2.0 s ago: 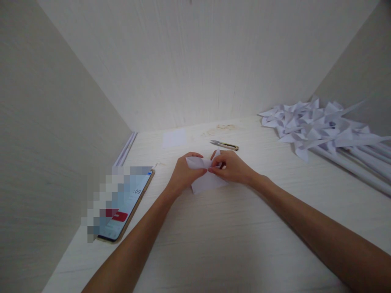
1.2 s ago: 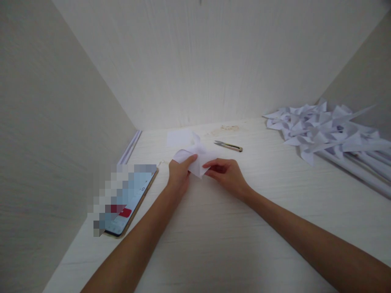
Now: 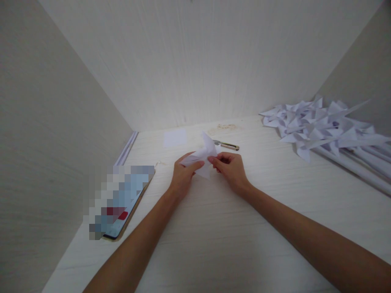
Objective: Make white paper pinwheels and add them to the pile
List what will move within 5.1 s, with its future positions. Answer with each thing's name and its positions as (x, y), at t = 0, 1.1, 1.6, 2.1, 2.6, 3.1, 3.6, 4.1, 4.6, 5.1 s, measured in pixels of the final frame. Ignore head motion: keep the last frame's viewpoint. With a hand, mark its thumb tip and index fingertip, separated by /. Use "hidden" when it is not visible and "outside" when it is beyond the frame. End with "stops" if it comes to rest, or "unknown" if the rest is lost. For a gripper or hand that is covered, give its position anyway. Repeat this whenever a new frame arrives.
white paper pinwheel: (204, 157) (194, 156) (194, 155) (201, 152) (204, 151) (204, 151) (198, 152) (205, 165) (207, 161) (208, 175)
left hand: (204, 161)/(201, 154) (193, 153)/(188, 151) (197, 155)/(194, 155) (202, 159)/(195, 153) (205, 160)/(198, 153) (205, 160)/(199, 152) (198, 156)/(192, 151) (204, 167)/(198, 152) (205, 164)/(193, 149) (203, 176)/(204, 161)
right hand: (208, 157)/(213, 166) (214, 157)/(208, 148) (202, 166)/(199, 164) (203, 159)/(207, 168) (205, 157)/(208, 165) (205, 157)/(209, 167) (207, 155)/(214, 150) (206, 167)/(209, 151) (207, 164)/(213, 151) (215, 145)/(216, 148)

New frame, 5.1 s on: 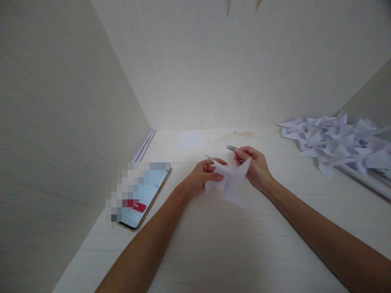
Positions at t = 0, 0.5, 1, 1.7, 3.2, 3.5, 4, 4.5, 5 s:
white paper pinwheel: (229, 179) (227, 236) (219, 182) (214, 156) (221, 160) stops
small thin pin: (178, 163) (177, 164) (192, 163) (223, 163) hidden hidden hidden hidden hidden
left hand: (225, 179)/(225, 165) (217, 229)/(233, 214) (214, 182)/(217, 170) (212, 160)/(205, 155) (219, 166)/(210, 153) (218, 165)/(209, 153) (219, 165)/(209, 151) (219, 164)/(207, 150) (219, 165)/(205, 149)
right hand: (235, 151)/(236, 154) (176, 163)/(180, 162) (206, 152)/(206, 150) (224, 165)/(219, 166) (226, 163)/(229, 170) stops

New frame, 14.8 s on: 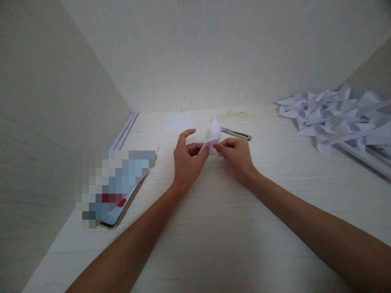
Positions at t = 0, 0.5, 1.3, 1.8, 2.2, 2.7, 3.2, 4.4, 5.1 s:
white paper pinwheel: (212, 140) (213, 137) (211, 137) (209, 137) (209, 137) (208, 141) (205, 139) (205, 144) (206, 146)
left hand: (210, 147)/(196, 131) (212, 148)/(198, 132) (210, 146)/(198, 134) (203, 141)/(201, 137) (204, 142)/(199, 136) (203, 139)/(201, 138) (202, 139)/(201, 139) (205, 142)/(204, 145) (210, 143)/(208, 147)
right hand: (214, 144)/(218, 152) (213, 142)/(217, 149) (213, 143)/(218, 150) (212, 143)/(218, 150) (211, 144)/(216, 151) (206, 147)/(214, 151) (206, 141)/(212, 152) (209, 145)/(208, 152) (211, 146)/(212, 154)

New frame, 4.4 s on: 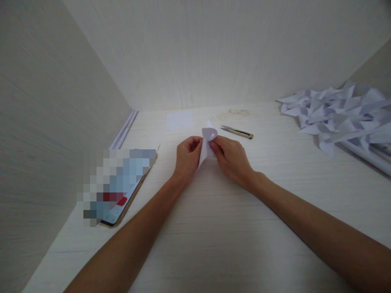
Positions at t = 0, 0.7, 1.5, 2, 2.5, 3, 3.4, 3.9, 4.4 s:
white paper pinwheel: (207, 142) (208, 145) (212, 146) (216, 142) (223, 136) (224, 139) (241, 145) (236, 143) (238, 139)
rolled white paper stick: (126, 130) (126, 130) hidden hidden hidden (131, 116) (209, 153) (202, 163) (204, 171)
left hand: (208, 140)/(206, 143) (212, 142)/(210, 145) (210, 145)/(207, 146) (203, 137)/(201, 142) (146, 121)/(146, 123) (130, 124)/(129, 128) (213, 156)/(212, 141) (216, 157)/(214, 146) (216, 159)/(212, 144)
right hand: (211, 143)/(210, 151) (213, 144)/(214, 152) (212, 150)/(210, 141) (215, 146)/(213, 139) (220, 138)/(220, 133) (220, 140)/(219, 136) (245, 146)/(237, 139) (237, 145)/(234, 139) (234, 139)/(236, 136)

